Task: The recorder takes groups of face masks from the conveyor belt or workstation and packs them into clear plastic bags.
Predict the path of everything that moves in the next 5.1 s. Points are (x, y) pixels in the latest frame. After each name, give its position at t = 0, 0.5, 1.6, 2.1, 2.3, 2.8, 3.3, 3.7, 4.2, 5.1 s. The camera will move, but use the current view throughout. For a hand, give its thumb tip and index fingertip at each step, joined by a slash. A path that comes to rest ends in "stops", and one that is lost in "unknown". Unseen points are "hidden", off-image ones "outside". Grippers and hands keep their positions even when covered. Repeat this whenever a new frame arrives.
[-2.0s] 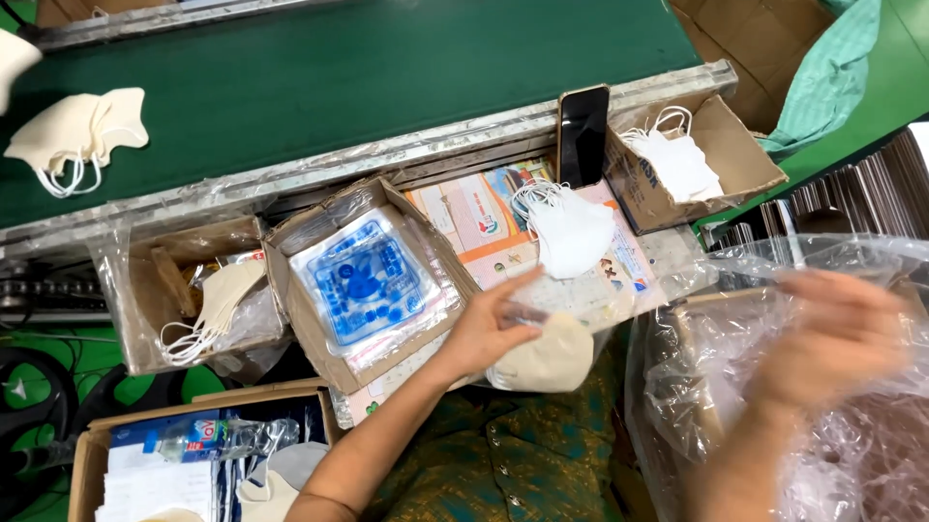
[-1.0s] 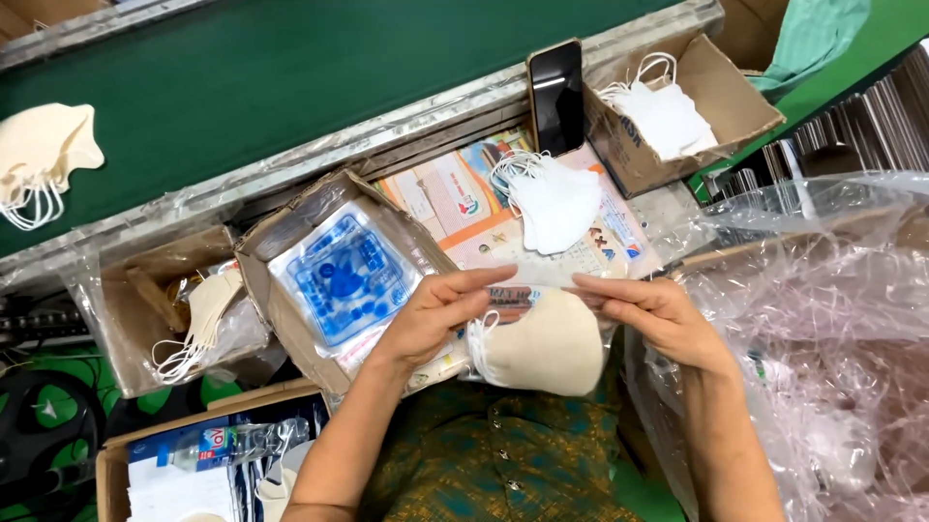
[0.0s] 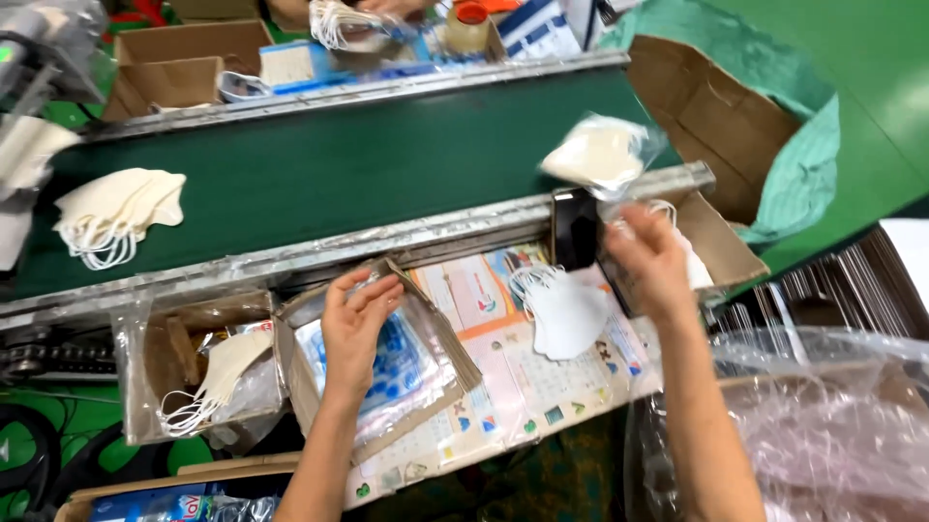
stack of cream face masks: (119, 206) (119, 206) (226, 189) (385, 249) (464, 344) (581, 334) (510, 387) (515, 418) (521, 442) (514, 402)
left hand: (382, 296)/(367, 272) (364, 214)/(352, 188) (291, 201)/(239, 157) (362, 264)/(365, 237) (444, 351)/(445, 315) (457, 383)/(448, 339) (487, 417)/(479, 386) (517, 445)/(493, 381) (508, 462)/(515, 426) (400, 350)/(396, 347)
right hand: (622, 237)/(625, 221) (509, 369)/(497, 368) (503, 378)/(495, 384) (509, 330)/(505, 311) (496, 328)/(495, 285) (585, 341)/(597, 320) (548, 400)/(599, 342) (522, 439)/(525, 403) (506, 448)/(514, 388) (506, 421)/(517, 389)

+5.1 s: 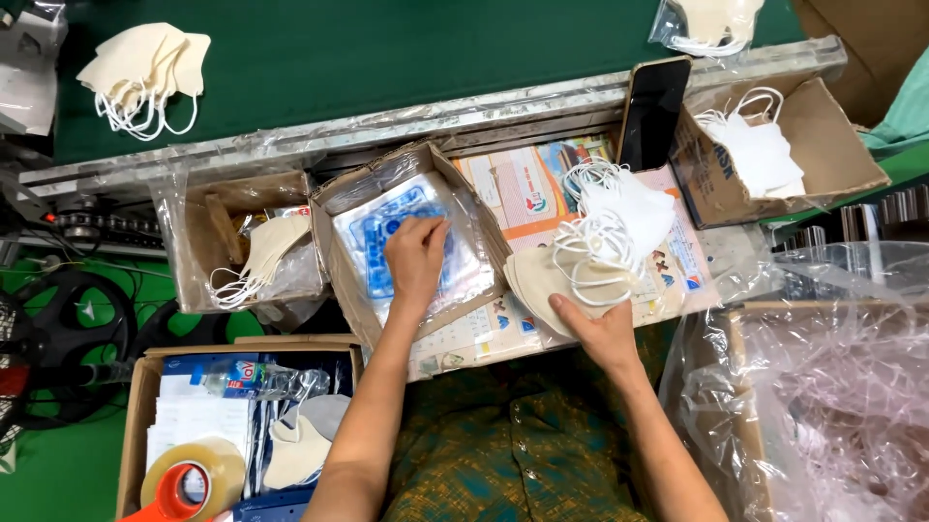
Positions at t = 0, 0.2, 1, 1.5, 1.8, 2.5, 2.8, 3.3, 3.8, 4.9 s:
stack of cream face masks: (566, 283) (549, 282) (538, 274) (544, 264) (537, 266) (571, 260) (607, 260) (571, 276) (570, 323) (592, 313)
clear plastic bag with blue print: (406, 236) (403, 244) (419, 245) (433, 247) (445, 248) (560, 276) (596, 278) (568, 291) (576, 313) (599, 306)
left hand: (445, 226)/(441, 222) (451, 237)/(449, 233) (460, 242)/(458, 236) (467, 242)/(464, 235) (483, 248)/(485, 234) (566, 276)/(571, 247) (569, 287)/(567, 194) (579, 296)/(588, 263) (575, 303)/(589, 257) (589, 301)/(589, 238)
right hand: (554, 302)/(568, 272) (540, 299)/(548, 274) (528, 290)/(534, 263) (532, 273)/(544, 232) (536, 282)/(545, 243) (592, 266)/(593, 252) (612, 288)/(625, 270) (574, 294)/(586, 279) (630, 287)/(632, 268) (859, 435)/(886, 411)

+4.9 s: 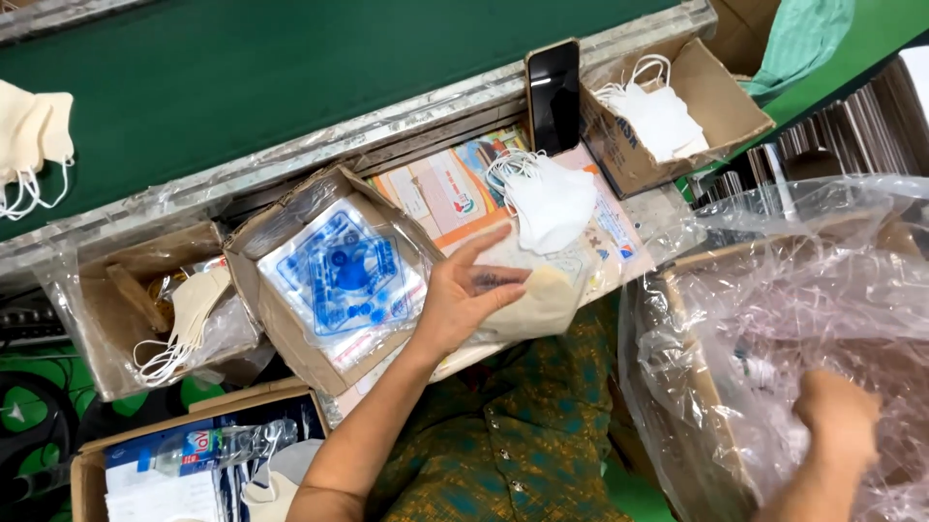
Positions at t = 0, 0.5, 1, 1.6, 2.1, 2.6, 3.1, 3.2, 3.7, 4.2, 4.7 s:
stack of cream face masks: (530, 302) (533, 330) (530, 356) (481, 64) (510, 22) stops
clear plastic bag with blue print: (533, 294) (533, 323) (528, 348) (480, 55) (513, 24) stops
stack of cream face masks: (32, 130) (32, 130) (32, 130) (32, 130) (137, 54) (376, 152) (514, 247) (519, 255) (593, 313) (504, 245) (496, 294)
left hand: (519, 292)/(509, 231) (518, 307)/(523, 254) (460, 288)/(470, 294) (271, 137)/(245, 113) (197, 72)/(152, 38) (373, 174)/(375, 145) (483, 270)/(488, 245) (488, 277)/(493, 254) (506, 285)/(520, 247) (505, 304)/(491, 271) (499, 317)/(478, 282)
right hand: (791, 364)/(808, 337) (587, 302)/(569, 274) (611, 302)/(599, 311) (532, 98)/(557, 109) (654, 206)/(651, 211) (777, 287)/(783, 275) (773, 289)/(791, 252) (832, 270)/(862, 253) (616, 314)/(608, 269) (517, 268)/(534, 237) (507, 300)/(508, 258)

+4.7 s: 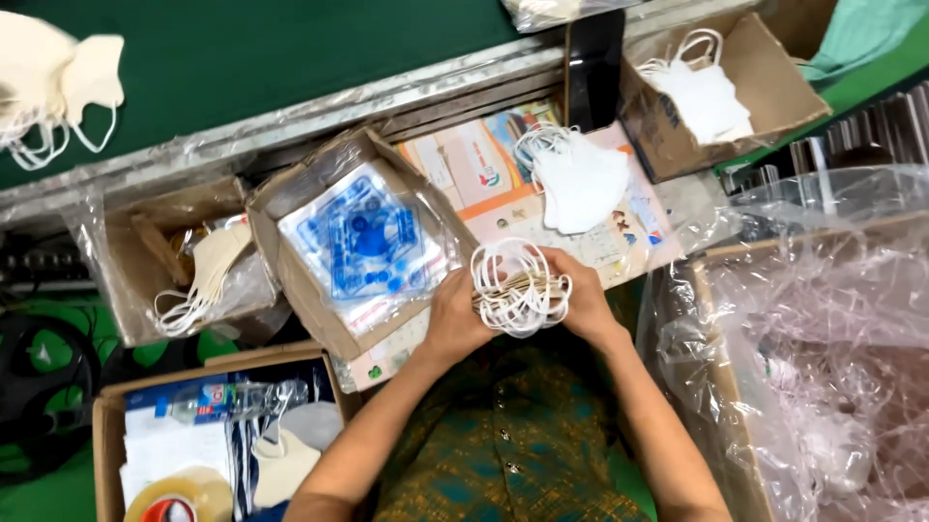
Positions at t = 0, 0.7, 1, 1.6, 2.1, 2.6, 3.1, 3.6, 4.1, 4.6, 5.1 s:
stack of cream face masks: (520, 290) (510, 282) (539, 269) (516, 270) (491, 289) (472, 260) (577, 263) (548, 297) (543, 333) (551, 361) (566, 320)
clear plastic bag with blue print: hidden (369, 252) (364, 249) (351, 240) (359, 242) (471, 274) (559, 281) (544, 304) (543, 321) (551, 343) (570, 307)
left hand: (518, 310)/(500, 273) (461, 248)/(455, 239) (413, 223)/(408, 225) (404, 241)/(395, 234) (402, 240)/(403, 233) (451, 257)/(426, 210) (520, 296)/(521, 222) (550, 300)/(561, 278) (550, 294)/(560, 267) (546, 311)/(551, 254) (549, 298)/(553, 240)
right hand: (526, 293)/(530, 250) (514, 299)/(518, 273) (540, 281)/(552, 257) (517, 279)/(524, 255) (501, 297)/(506, 253) (486, 267)/(486, 243) (584, 278)/(590, 254) (561, 288)/(560, 274) (553, 327)/(557, 305) (565, 285)/(561, 268) (916, 300)/(913, 300)

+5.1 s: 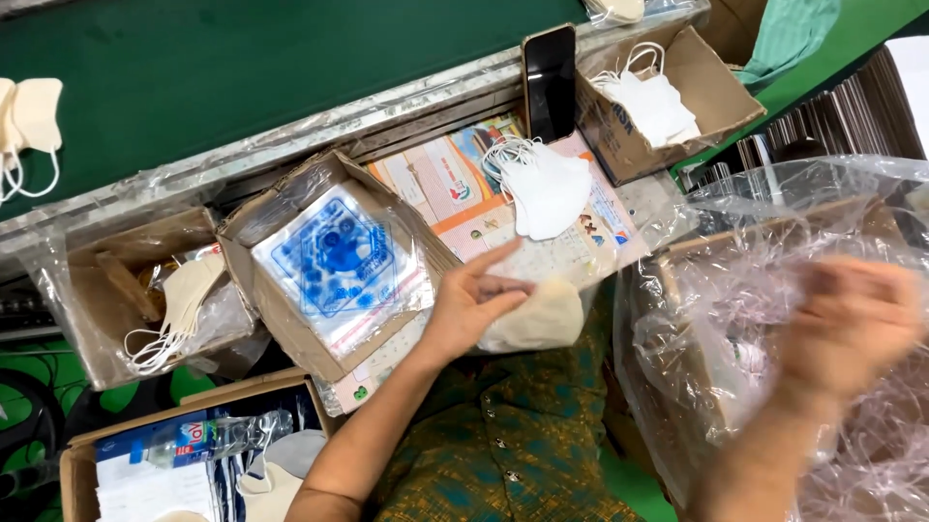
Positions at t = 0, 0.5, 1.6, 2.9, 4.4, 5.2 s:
stack of cream face masks: (537, 316) (561, 324) (498, 272) (528, 4) stops
clear plastic bag with blue print: (540, 304) (563, 315) (495, 261) (534, 7) stops
stack of cream face masks: (29, 119) (29, 119) (29, 119) (418, 177) (505, 303) (527, 282)
left hand: (522, 300)/(521, 244) (553, 304)/(558, 254) (416, 219)/(409, 204) (403, 198)/(403, 175) (507, 325)/(482, 274) (390, 250)/(388, 251)
right hand: (846, 274)/(844, 275) (677, 342)/(702, 271) (540, 229)/(567, 233) (496, 187)/(504, 115) (515, 321)/(515, 278) (515, 298)/(525, 265)

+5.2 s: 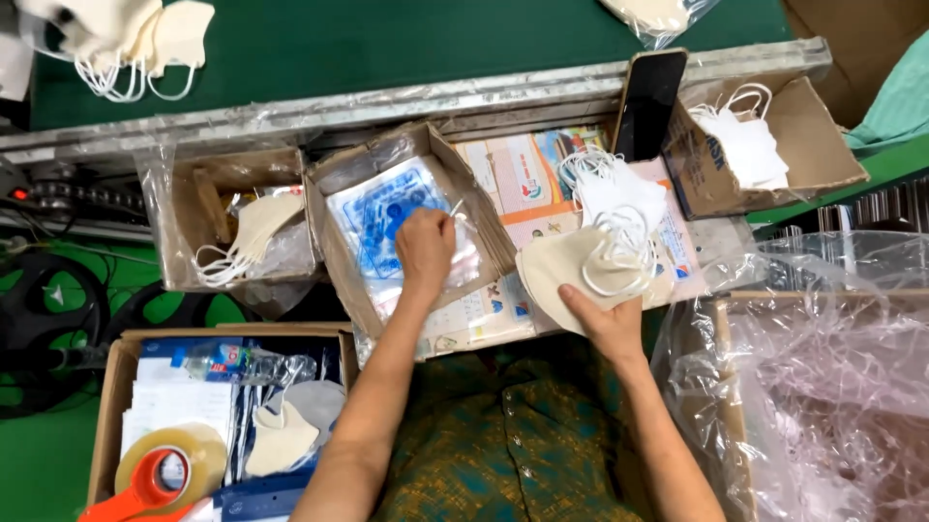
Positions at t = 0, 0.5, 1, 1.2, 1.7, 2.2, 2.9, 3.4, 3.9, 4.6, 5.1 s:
stack of cream face masks: (584, 276) (507, 242) (516, 229) (496, 225) (492, 238) (517, 266) (592, 307) (588, 331) (601, 323) (592, 338) (621, 315)
clear plastic bag with blue print: (399, 220) (407, 231) (391, 218) (372, 204) (416, 241) (490, 235) (573, 309) (575, 332) (590, 305) (592, 324) (614, 306)
left hand: (448, 219)/(445, 219) (439, 227)/(436, 221) (385, 207)/(382, 198) (376, 206)/(370, 197) (422, 222)/(419, 213) (504, 255)/(505, 216) (578, 304)/(593, 269) (562, 321)/(577, 286) (568, 292)/(577, 229) (569, 325)/(579, 251) (589, 307)/(588, 236)
right hand: (565, 290)/(581, 260) (498, 261)/(503, 243) (504, 243)/(516, 220) (491, 249)/(497, 243) (489, 257)/(494, 229) (540, 236)/(541, 207) (564, 307)/(581, 292) (593, 314)/(594, 291) (666, 265)/(677, 256) (827, 294)/(809, 280) (881, 412)/(889, 397)

